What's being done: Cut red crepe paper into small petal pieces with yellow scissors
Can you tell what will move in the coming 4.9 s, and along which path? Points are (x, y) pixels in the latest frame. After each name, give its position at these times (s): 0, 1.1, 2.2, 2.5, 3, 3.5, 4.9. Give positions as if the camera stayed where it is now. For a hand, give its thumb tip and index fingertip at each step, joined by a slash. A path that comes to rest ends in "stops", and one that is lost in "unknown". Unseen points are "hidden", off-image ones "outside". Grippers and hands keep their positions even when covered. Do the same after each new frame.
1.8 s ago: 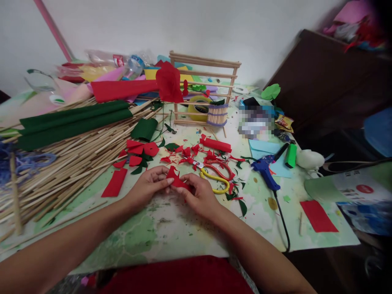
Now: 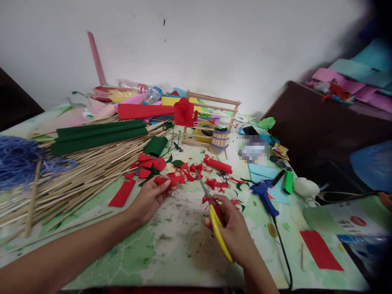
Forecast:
yellow-handled scissors: (214, 212) (187, 219) (198, 230) (194, 225) (191, 224) (198, 216) (185, 211)
small red crepe paper piece: (171, 180) (168, 183) (172, 190) (172, 190) (171, 197) (172, 185) (167, 178)
left hand: (171, 181)/(168, 179) (174, 187)/(169, 182) (177, 192)/(174, 192) (175, 193)/(174, 191) (177, 201)/(176, 202) (173, 182)/(170, 180) (169, 182)/(166, 173)
right hand: (206, 218)/(207, 201) (176, 224)/(187, 210) (189, 233)/(200, 215) (184, 236)/(194, 220) (182, 234)/(191, 224) (188, 221)/(197, 203) (176, 214)/(190, 195)

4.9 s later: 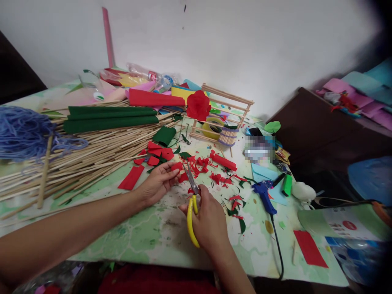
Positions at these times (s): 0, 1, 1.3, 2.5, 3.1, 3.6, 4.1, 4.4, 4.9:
right hand: (185, 202)/(198, 186) (183, 202)/(193, 187) (183, 202)/(192, 189) (181, 204)/(190, 195) (180, 207)/(188, 195) (182, 205)/(188, 198) stops

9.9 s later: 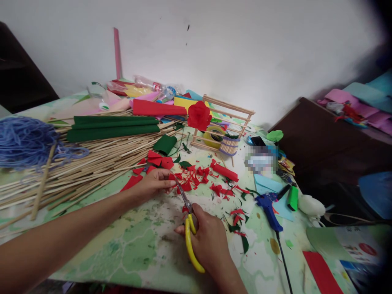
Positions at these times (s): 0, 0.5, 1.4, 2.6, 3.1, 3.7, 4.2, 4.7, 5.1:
yellow-handled scissors: (190, 217) (190, 216) (190, 217) (190, 216) (190, 216) (190, 215) (190, 216) (196, 210) (195, 187)
small red crepe paper piece: (172, 178) (173, 177) (173, 179) (176, 179) (176, 179) (176, 179) (176, 179) (178, 180) (183, 186)
left hand: (178, 183)/(174, 185) (178, 181)/(174, 182) (178, 186)/(176, 186) (177, 181)/(174, 184) (178, 184)/(174, 187) (177, 181)/(173, 185) (178, 186)/(173, 189) (179, 181)/(181, 179) (182, 189)/(180, 185)
right hand: (180, 223)/(188, 218) (180, 222)/(188, 215) (179, 225)/(188, 214) (182, 221)/(189, 216) (180, 222)/(189, 215) (184, 220)/(190, 215) (179, 224)/(189, 217) (191, 212)/(195, 209) (185, 196)/(190, 180)

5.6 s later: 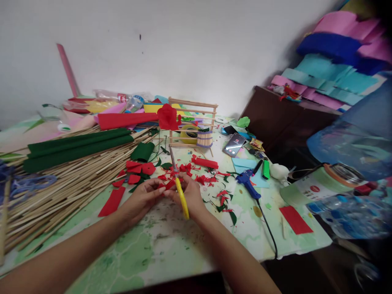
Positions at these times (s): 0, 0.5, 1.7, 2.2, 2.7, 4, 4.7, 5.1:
yellow-handled scissors: (178, 180) (178, 183) (184, 181) (178, 189) (171, 196) stops
small red crepe paper piece: (169, 185) (168, 186) (170, 188) (159, 176) (148, 169) (150, 173) stops
left hand: (166, 189)/(163, 185) (168, 190)/(164, 186) (170, 194)/(170, 197) (158, 179)/(154, 177) (150, 175)/(146, 169) (156, 176)/(154, 173) stops
right hand: (167, 194)/(171, 177) (169, 195)/(172, 180) (172, 190)/(178, 178) (171, 193)/(178, 178) (165, 201)/(174, 182) (159, 205)/(170, 184) (163, 203)/(171, 193) (165, 202)/(173, 196)

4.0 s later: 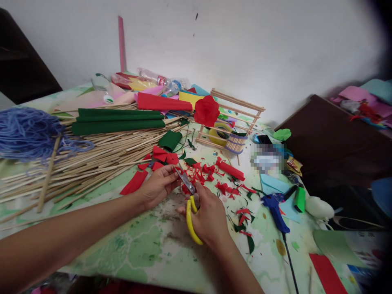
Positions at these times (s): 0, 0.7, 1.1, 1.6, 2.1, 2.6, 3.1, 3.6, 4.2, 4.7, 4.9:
yellow-handled scissors: (192, 199) (193, 199) (193, 199) (193, 200) (193, 201) (194, 200) (194, 199) (194, 199) (194, 199) (205, 193) (201, 194)
small red crepe paper piece: (177, 168) (175, 169) (176, 168) (175, 167) (173, 168) (173, 164) (174, 163) (174, 164) (176, 166) (184, 196) (184, 202)
left hand: (182, 173)/(181, 169) (183, 173)/(182, 170) (181, 173)/(180, 172) (179, 172)/(179, 170) (176, 172)/(174, 175) (176, 168)/(172, 172) (177, 164)/(175, 167) (178, 166)/(176, 168) (179, 168)/(177, 169) (187, 202)/(195, 181) (186, 209)/(197, 188)
right hand: (178, 205)/(192, 184) (182, 204)/(192, 195) (184, 204)/(193, 198) (185, 204)/(192, 199) (184, 203)/(192, 203) (184, 203)/(193, 200) (184, 203)/(194, 200) (182, 204)/(194, 200) (183, 203)/(193, 200) (190, 198)/(194, 187) (191, 202)/(191, 189)

